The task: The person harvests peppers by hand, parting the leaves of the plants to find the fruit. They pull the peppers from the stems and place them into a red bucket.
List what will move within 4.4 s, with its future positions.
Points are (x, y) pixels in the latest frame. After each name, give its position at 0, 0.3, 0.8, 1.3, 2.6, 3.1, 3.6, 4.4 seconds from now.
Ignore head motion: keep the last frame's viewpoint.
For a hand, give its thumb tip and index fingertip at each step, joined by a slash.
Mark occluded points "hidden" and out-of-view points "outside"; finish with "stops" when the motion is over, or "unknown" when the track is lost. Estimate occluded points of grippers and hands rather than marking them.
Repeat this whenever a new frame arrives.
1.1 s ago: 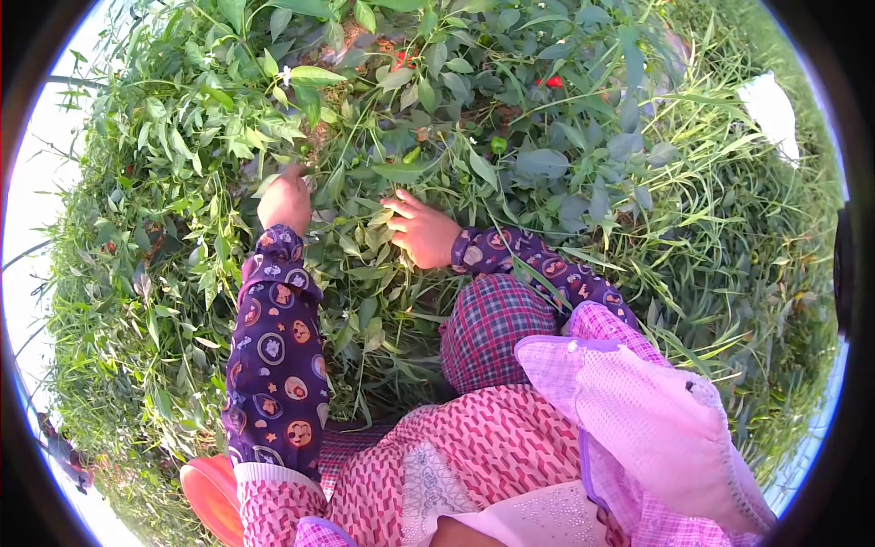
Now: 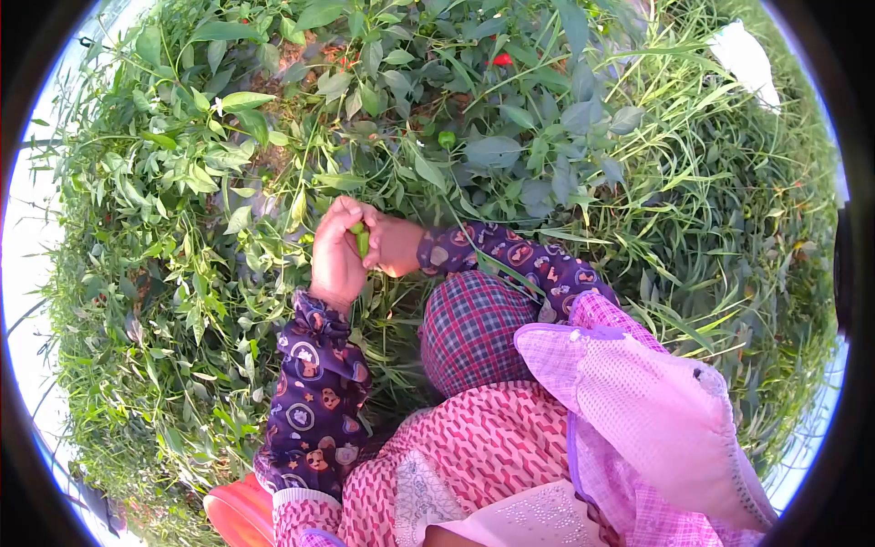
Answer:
bunch of green peppers: (360, 239) (356, 238) (350, 236) (345, 235) (383, 305) hidden hidden (354, 211)
left hand: (356, 201)/(361, 210) (443, 85)/(445, 77) (417, 188)/(406, 182) (364, 236)/(364, 202) (415, 290)/(405, 284) (352, 186)/(354, 173) (383, 198)/(367, 192) (364, 218)/(357, 210)
right hand: (378, 268)/(364, 266) (381, 266)/(371, 258) (384, 266)/(365, 261) (457, 177)/(435, 167) (375, 275)/(368, 270) (412, 201)/(406, 192) (393, 203)/(392, 181) (401, 213)/(406, 216)

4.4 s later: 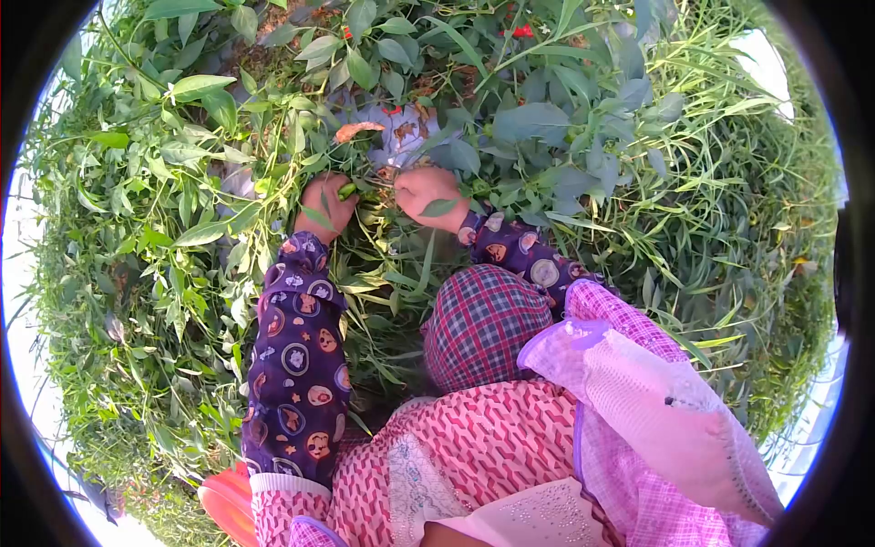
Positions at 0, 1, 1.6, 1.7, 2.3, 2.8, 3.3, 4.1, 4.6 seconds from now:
bunch of green peppers: (346, 190) (325, 193) (320, 193) (319, 193) (327, 189) (320, 186) (276, 240) (241, 447) (216, 514)
green pepper: hidden hidden hidden (377, 132) (419, 195) (350, 226) (274, 323) hidden hidden
left hand: (356, 198)/(349, 188) (342, 206)/(330, 191) (337, 202)/(324, 193) (342, 210)/(332, 195) (348, 204)/(349, 191) (346, 198)/(342, 188) (275, 243)/(289, 225) (226, 441)/(221, 413) (208, 516)/(205, 511)
right hand: (399, 195)/(403, 198) (364, 161)/(348, 139) (367, 145)/(361, 140) (366, 147)/(358, 142) (402, 208)/(405, 199) (370, 247)/(359, 238) (279, 333)/(248, 321) (252, 463)/(210, 437) (264, 425)/(236, 407)

